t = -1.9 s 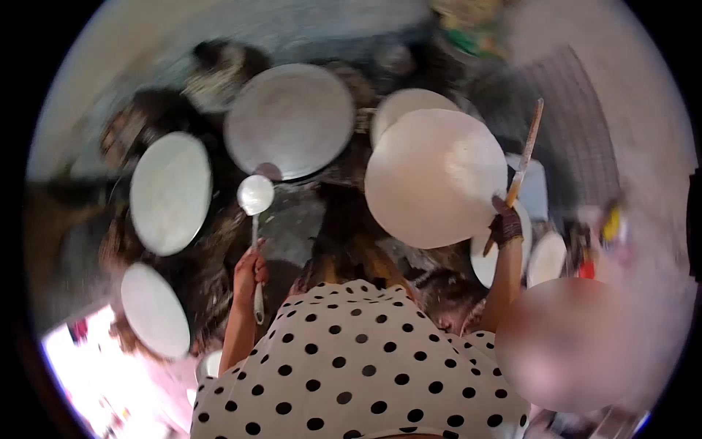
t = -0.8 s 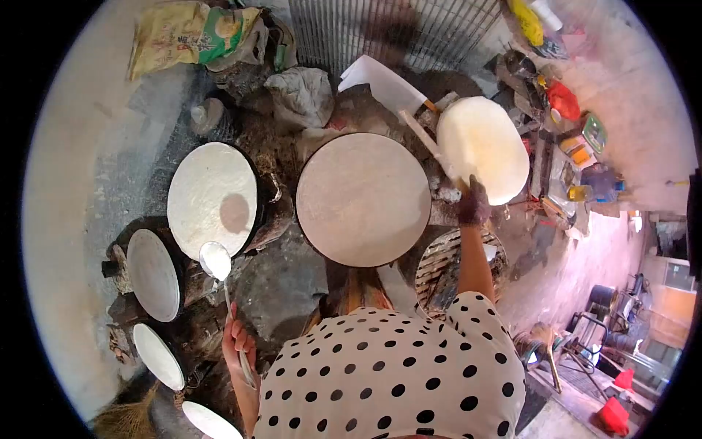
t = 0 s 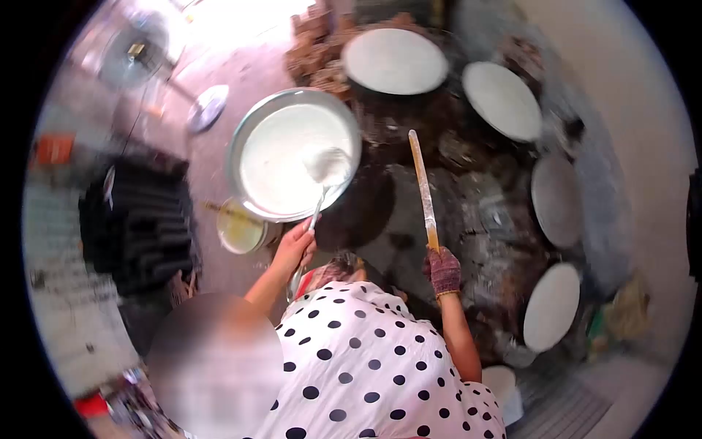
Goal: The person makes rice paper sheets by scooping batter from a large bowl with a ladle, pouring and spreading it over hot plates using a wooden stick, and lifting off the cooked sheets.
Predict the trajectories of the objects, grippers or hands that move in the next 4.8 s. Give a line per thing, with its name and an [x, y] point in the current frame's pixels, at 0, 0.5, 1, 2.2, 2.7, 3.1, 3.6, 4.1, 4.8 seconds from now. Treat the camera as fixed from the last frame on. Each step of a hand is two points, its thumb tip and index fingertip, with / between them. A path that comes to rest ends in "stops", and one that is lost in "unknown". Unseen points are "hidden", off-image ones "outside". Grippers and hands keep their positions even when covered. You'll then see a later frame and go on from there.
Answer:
metal ladle: [321, 198] [289, 184] [280, 142] [523, 168] [579, 219] [582, 196] [561, 151] [538, 138] [544, 155]
long flat wooden stick: [424, 198] [318, 184] [302, 164] [523, 208] [578, 258] [568, 238] [565, 219] [567, 212] [574, 209]
left hand: [313, 231]/[321, 220] [286, 192]/[290, 193] [282, 148]/[282, 151] [511, 171]/[516, 175] [577, 218]/[575, 222] [578, 196]/[577, 195] [552, 152]/[552, 153] [529, 141]/[530, 144] [535, 161]/[536, 164]
right hand: [429, 252]/[428, 253] [344, 197]/[345, 188] [313, 191]/[316, 179] [505, 255]/[518, 248] [561, 283]/[569, 282] [548, 251]/[556, 254] [551, 225]/[549, 229] [551, 218]/[551, 223] [565, 230]/[566, 230]

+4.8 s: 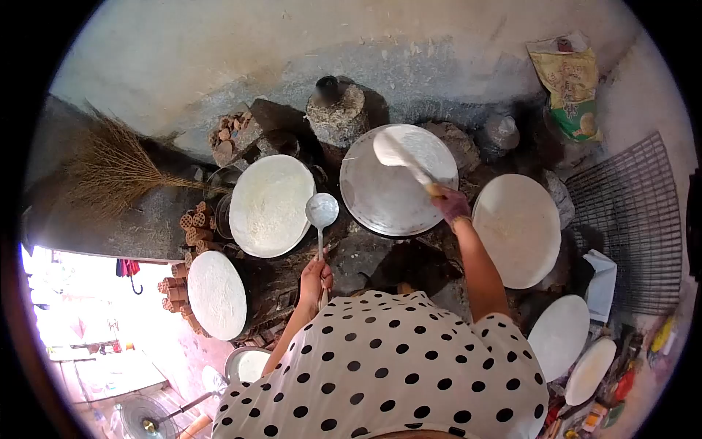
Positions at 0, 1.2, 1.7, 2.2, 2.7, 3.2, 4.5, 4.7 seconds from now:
metal ladle: [320, 236] [323, 250] [320, 252] [322, 259] [321, 284] [311, 292] [286, 312] [291, 303]
long flat wooden stick: [414, 167] [393, 175] [408, 161] [391, 167] [401, 195] [449, 191] [362, 224] [411, 219]
left hand: [321, 260]/[328, 252] [325, 271]/[330, 262] [323, 272]/[328, 263] [324, 278]/[329, 269] [328, 302]/[331, 293] [315, 310]/[319, 300] [286, 330]/[293, 322] [292, 322]/[299, 315]
right hand: [433, 197]/[436, 186] [428, 197]/[426, 184] [430, 183]/[428, 168] [428, 183]/[423, 170] [443, 190]/[432, 179] [451, 216]/[450, 205] [375, 254]/[376, 261] [418, 255]/[417, 262]

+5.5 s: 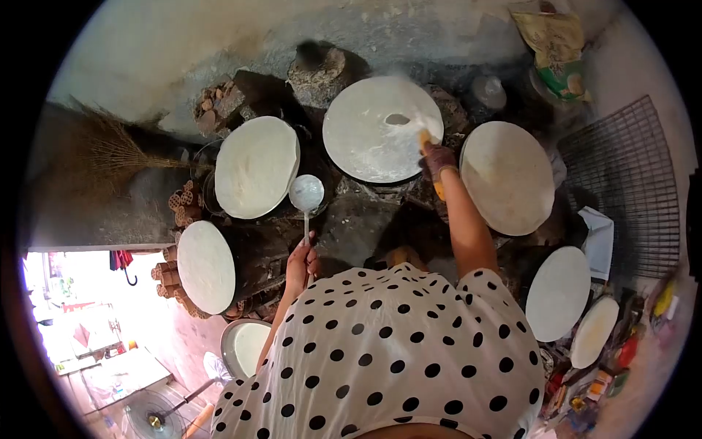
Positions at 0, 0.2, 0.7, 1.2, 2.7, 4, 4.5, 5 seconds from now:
metal ladle: [306, 222] [306, 219] [315, 223] [351, 157] [293, 254] [264, 282] [435, 287] [514, 319]
long flat wooden stick: [421, 130] [425, 152] [411, 144] [420, 146] [419, 136] outside [633, 378] [576, 371]
round rice paper sheet: [257, 167] [257, 167] [257, 167] [257, 167] [257, 167] [397, 34] [648, 308] [591, 334]
left hand: [305, 244]/[312, 234] [306, 244]/[313, 234] [314, 247]/[322, 237] [353, 171]/[359, 170] [288, 276]/[298, 267] [262, 307]/[269, 295] [420, 310]/[430, 300] [501, 337]/[505, 330]
right hand: [426, 148]/[422, 159] [424, 177]/[430, 167] [422, 179]/[422, 170] [423, 187]/[429, 180] [411, 173]/[419, 163] [462, 58]/[484, 68] [631, 362]/[633, 356] [576, 359]/[570, 363]

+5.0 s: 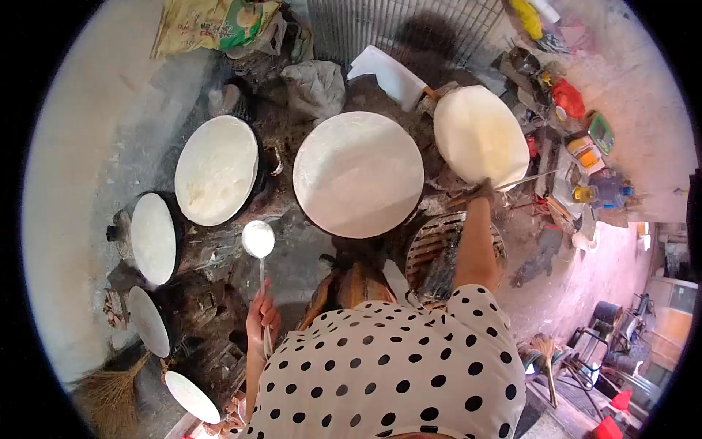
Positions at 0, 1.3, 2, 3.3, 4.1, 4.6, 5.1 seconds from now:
metal ladle: [261, 269] [272, 402] [249, 426] [145, 361] [130, 297] [135, 350] [146, 359]
long flat wooden stick: [510, 184] [244, 395] [243, 416] [158, 311] [133, 267] [134, 286] [134, 287]
round rice paper sheet: [480, 137] hidden hidden hidden [318, 153] stops
left hand: [259, 295]/[267, 283] [277, 401]/[276, 400] [252, 425]/[249, 422] [151, 366]/[149, 359] [132, 301]/[132, 297] [141, 354]/[141, 351] [153, 364]/[152, 358]
right hand: [490, 177]/[495, 184] [240, 386]/[236, 385] [244, 409]/[242, 407] [172, 301]/[164, 297] [151, 276]/[147, 267] [145, 294]/[145, 286] [144, 292]/[144, 284]

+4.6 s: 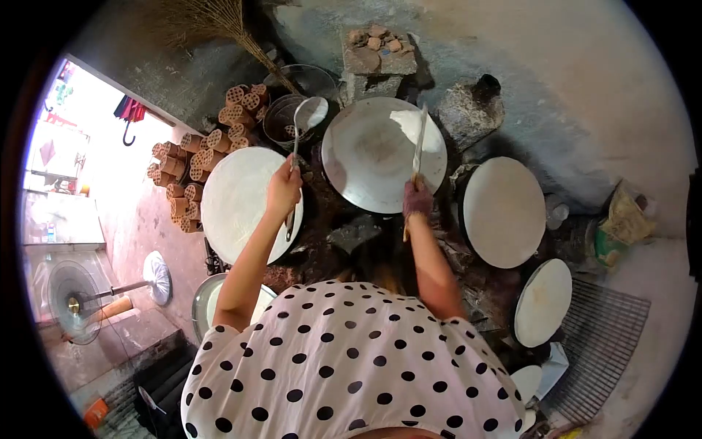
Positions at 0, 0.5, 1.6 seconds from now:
metal ladle: [297, 143] [292, 187] [322, 226]
long flat wooden stick: [419, 154] [409, 144] [387, 135]
left hand: [297, 169]/[296, 156] [291, 217]/[298, 206] [324, 251]/[330, 238]
right hand: [412, 186]/[418, 180] [407, 173]/[415, 169] [404, 168]/[409, 158]

